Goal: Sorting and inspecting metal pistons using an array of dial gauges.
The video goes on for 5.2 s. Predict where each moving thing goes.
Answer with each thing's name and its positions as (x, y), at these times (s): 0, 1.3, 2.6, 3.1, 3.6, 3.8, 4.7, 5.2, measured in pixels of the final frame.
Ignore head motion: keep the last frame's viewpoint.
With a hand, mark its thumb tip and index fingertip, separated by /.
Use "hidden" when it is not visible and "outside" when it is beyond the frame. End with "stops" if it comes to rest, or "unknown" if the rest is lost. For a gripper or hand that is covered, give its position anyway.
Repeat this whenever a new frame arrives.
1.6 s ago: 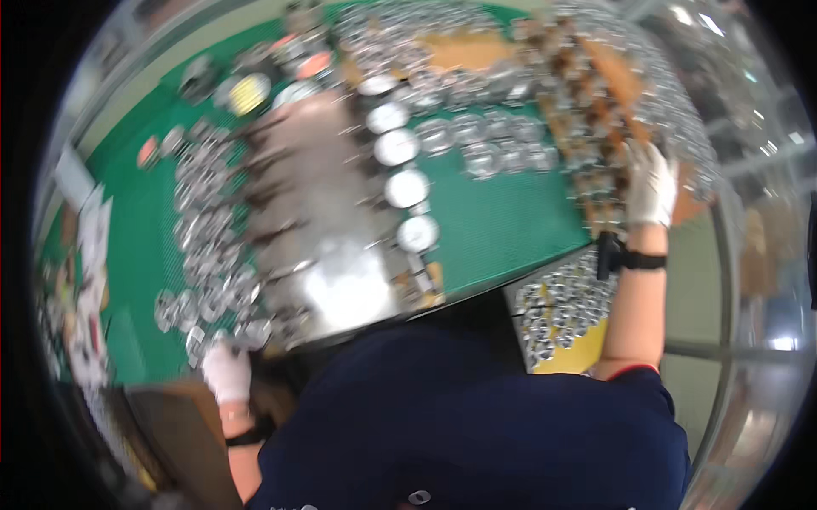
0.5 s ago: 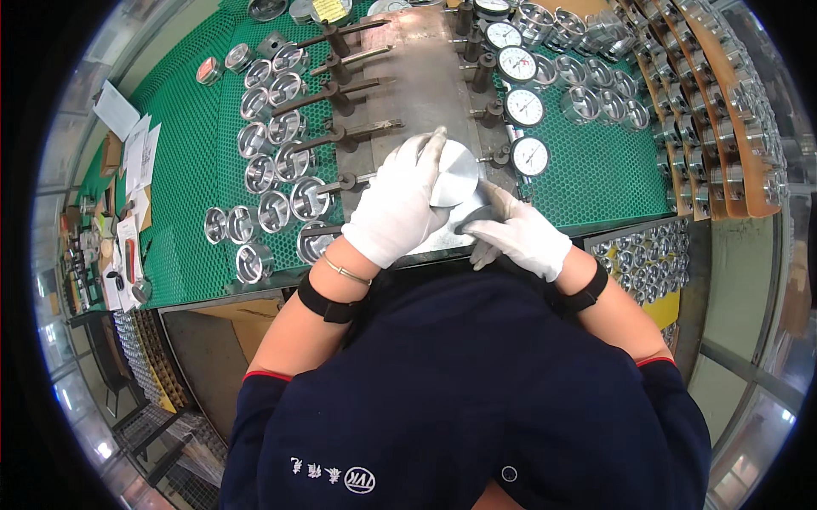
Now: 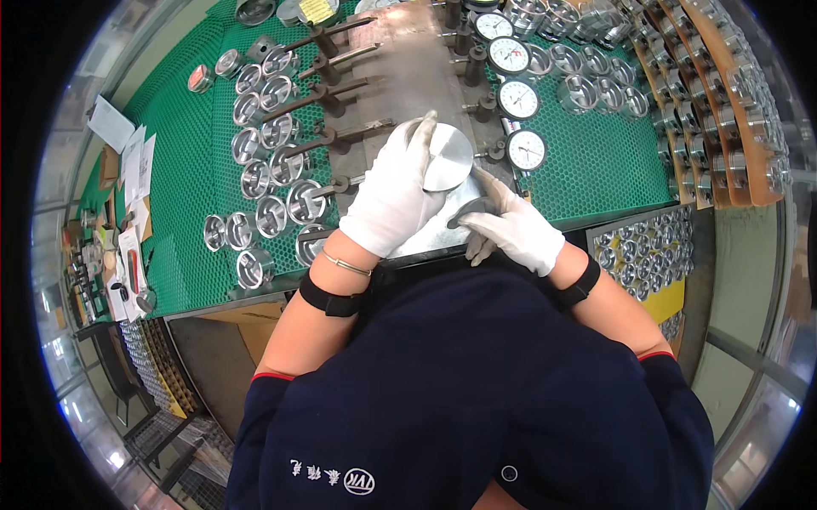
silver metal piston: (444, 158) (481, 202) hidden hidden hidden hidden hidden hidden
silver metal piston: (314, 245) (314, 245) (322, 225) (437, 191) (446, 159) stops
left hand: (444, 189)/(434, 113) (443, 210)/(446, 165) (301, 249)/(300, 219) (430, 215)/(425, 149) (451, 188)/(441, 116) (452, 184)/(440, 113) (442, 183)/(441, 114) unknown
right hand: (465, 222)/(470, 174) (474, 215)/(476, 170) (522, 190)/(513, 135) (448, 223)/(444, 143) (463, 222)/(471, 172) stops

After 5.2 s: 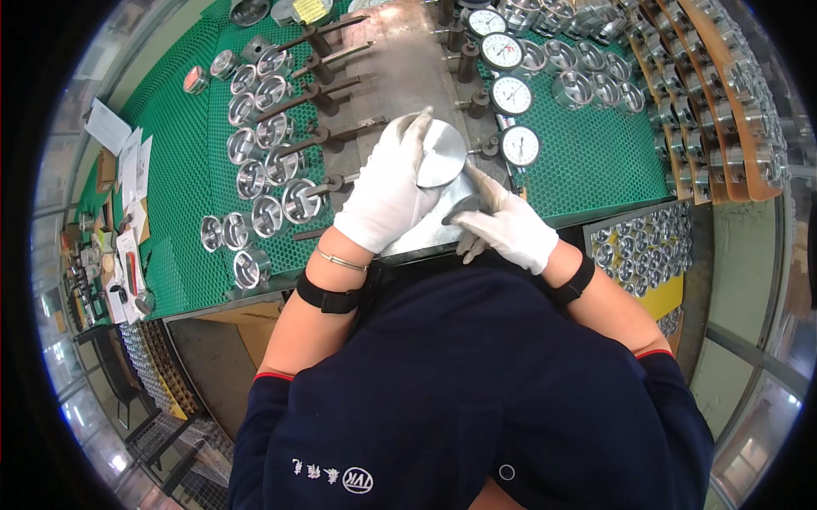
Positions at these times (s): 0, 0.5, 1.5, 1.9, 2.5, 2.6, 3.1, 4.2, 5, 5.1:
silver metal piston: (438, 154) (470, 192) (542, 85) stops
silver metal piston: (250, 268) (250, 268) (252, 272) (392, 214) (441, 177) (443, 162) (440, 155) stops
right hand: (458, 220)/(464, 171) (477, 213)/(468, 162) (559, 101)/(559, 94) (415, 251)/(394, 153) (462, 219)/(472, 174) (462, 216)/(467, 178) (462, 214)/(467, 172) stops

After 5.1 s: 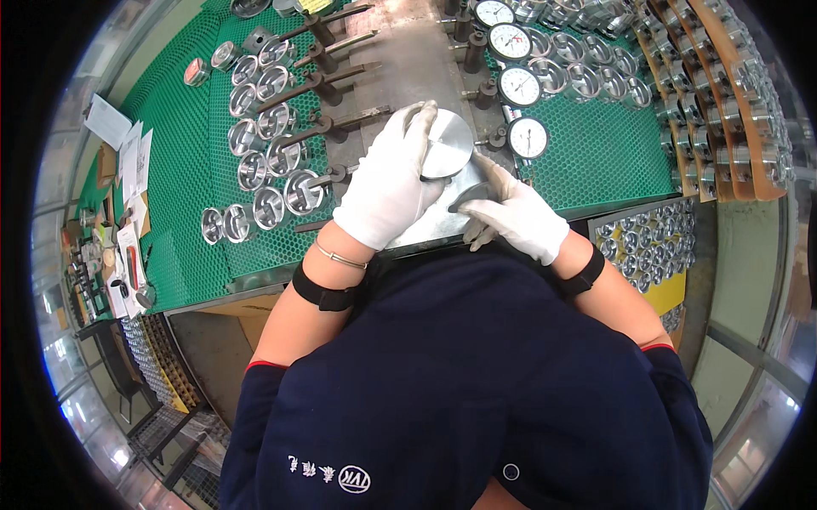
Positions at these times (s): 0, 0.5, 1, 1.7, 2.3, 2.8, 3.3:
silver metal piston: (444, 144) (444, 145) (450, 180) (755, 123) (754, 104) (743, 73) (718, 25)
silver metal piston: (268, 208) (268, 208) (268, 208) (268, 208) (274, 209) (292, 251) (279, 294)
left hand: (439, 177)/(435, 109) (439, 174)/(439, 107) (436, 175)/(440, 126) (283, 241)/(271, 216) (275, 238)/(273, 231) (281, 267)/(273, 269) (268, 301)/(270, 313)
right hand: (464, 209)/(471, 162) (464, 215)/(474, 163) (470, 219)/(481, 156) (761, 122)/(755, 122) (748, 111)/(753, 96) (740, 84)/(742, 80) (725, 38)/(718, 26)

